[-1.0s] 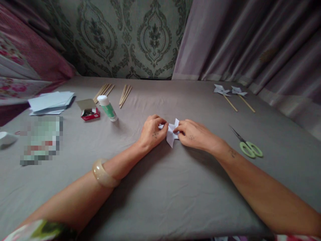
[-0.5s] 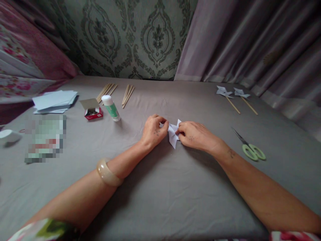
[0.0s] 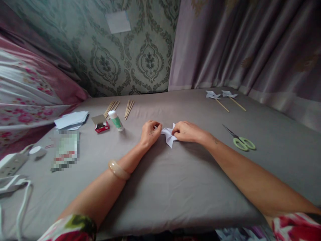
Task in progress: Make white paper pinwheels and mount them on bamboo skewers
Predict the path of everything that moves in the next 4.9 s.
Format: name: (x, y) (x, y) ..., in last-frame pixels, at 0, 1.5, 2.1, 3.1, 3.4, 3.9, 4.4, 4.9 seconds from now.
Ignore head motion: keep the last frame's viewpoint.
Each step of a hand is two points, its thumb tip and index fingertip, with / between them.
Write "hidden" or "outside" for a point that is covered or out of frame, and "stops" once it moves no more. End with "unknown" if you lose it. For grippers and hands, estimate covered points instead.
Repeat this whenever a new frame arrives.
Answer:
left hand: (161, 124)/(162, 126) (155, 129)/(156, 131) (92, 127)/(94, 127) (99, 131)/(98, 132) (99, 132)/(99, 131) (100, 130)/(103, 129) (101, 130)/(101, 130) (101, 127)/(100, 128)
right hand: (177, 134)/(171, 136) (191, 125)/(189, 126) (190, 127)/(188, 128) (188, 129)/(186, 129) stops

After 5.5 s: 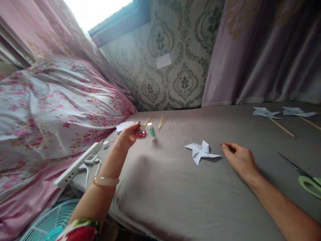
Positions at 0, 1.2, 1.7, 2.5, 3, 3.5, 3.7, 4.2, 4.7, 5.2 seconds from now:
white paper pinwheel: (201, 151) (201, 151) (201, 151) (204, 147) (214, 134) (218, 134) stops
small metal thumbtack: (139, 125) (205, 145) (221, 138) stops
left hand: (139, 123)/(140, 126) (209, 145)/(207, 147) (198, 139)/(197, 137) (203, 144)/(200, 142) (216, 132)/(211, 130) (219, 135)/(216, 132) (219, 135)/(218, 132) stops
right hand: (223, 145)/(220, 145) (206, 145)/(206, 146) (220, 137)/(222, 138) (217, 140)/(218, 140) (220, 138)/(218, 139) (222, 138)/(220, 140) stops

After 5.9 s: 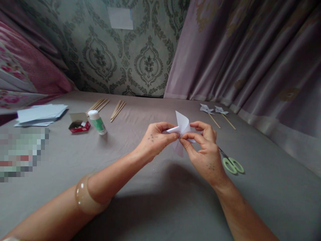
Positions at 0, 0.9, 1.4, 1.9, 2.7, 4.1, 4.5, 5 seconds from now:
white paper pinwheel: (182, 132) (182, 133) (182, 134) (180, 134) (177, 140) (175, 135) stops
small metal thumbtack: (180, 138) (181, 138) (181, 139) (182, 136) (176, 138) (186, 135) (182, 137) (182, 138)
left hand: (181, 136)/(181, 133) (184, 137)/(182, 134) (184, 138)/(182, 135) (183, 139)/(181, 136) (180, 140)/(179, 138) (174, 134)/(172, 132) stops

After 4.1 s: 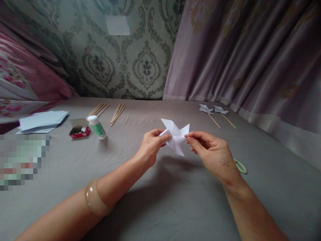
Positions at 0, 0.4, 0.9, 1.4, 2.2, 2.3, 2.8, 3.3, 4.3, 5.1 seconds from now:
small metal thumbtack: (185, 137) (180, 139) (180, 140) (178, 145) (178, 143) (178, 143) (179, 142) (180, 142) (179, 142) hidden
left hand: (173, 136)/(171, 134) (174, 136)/(172, 134) (173, 136)/(171, 135) (172, 136)/(171, 134) (178, 139)/(177, 138) (178, 139)/(178, 138) (179, 140)/(179, 137) (179, 141)/(180, 139) stops
right hand: (186, 138)/(184, 137) (182, 141)/(180, 137) (182, 142)/(180, 141) (179, 145)/(179, 143) (181, 141)/(179, 142) (181, 141)/(179, 142) (182, 140)/(180, 141) (181, 142)/(180, 143) (182, 141)/(182, 132) (180, 143)/(178, 140)

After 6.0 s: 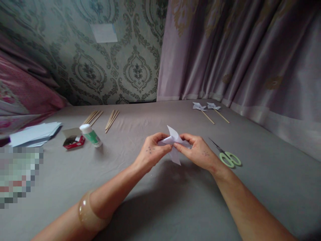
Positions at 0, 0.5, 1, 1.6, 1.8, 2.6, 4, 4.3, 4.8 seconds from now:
white paper pinwheel: (174, 143) (173, 143) (171, 144) (169, 147) (169, 148) (169, 147) (169, 143) stops
left hand: (175, 146)/(174, 142) (176, 146)/(174, 142) (172, 147)/(171, 144) (170, 150)/(169, 146) (170, 150)/(169, 147) (169, 150)/(169, 147) (169, 144)/(169, 142) (170, 142)/(170, 142) (169, 142)/(168, 145)
right hand: (174, 144)/(171, 142) (174, 144)/(171, 143) (171, 146)/(169, 146) (168, 148)/(167, 148) (168, 149)/(167, 148) (168, 148)/(167, 147) (174, 142)/(172, 142) (170, 140)/(168, 141) (168, 143)/(168, 139)

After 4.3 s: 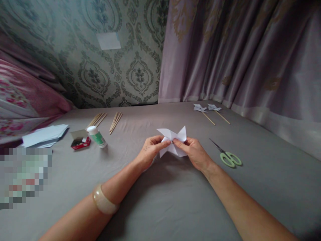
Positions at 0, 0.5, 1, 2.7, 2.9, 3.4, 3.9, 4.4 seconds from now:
white paper pinwheel: (172, 142) (172, 143) (173, 141) (183, 125) (189, 103) (155, 93) (160, 95) (174, 92)
small metal thumbtack: (172, 142) (171, 143) (173, 141) (183, 126) (189, 104) hidden hidden hidden
bamboo skewer: (116, 123) (116, 123) (116, 123) (149, 124) (148, 120) (140, 117) (147, 118) (144, 112)
left hand: (172, 142)/(172, 142) (171, 142)/(170, 144) (134, 122)/(134, 121) (150, 115)/(148, 112) (151, 107)/(149, 106) (148, 103)/(145, 104) (153, 104)/(150, 106) (155, 98)/(155, 102)
right hand: (172, 139)/(170, 141) (170, 143)/(169, 139) (173, 141)/(173, 140) (182, 127)/(185, 127) (186, 107)/(188, 106) (156, 96)/(157, 97) (160, 97)/(162, 98) (170, 94)/(171, 98)

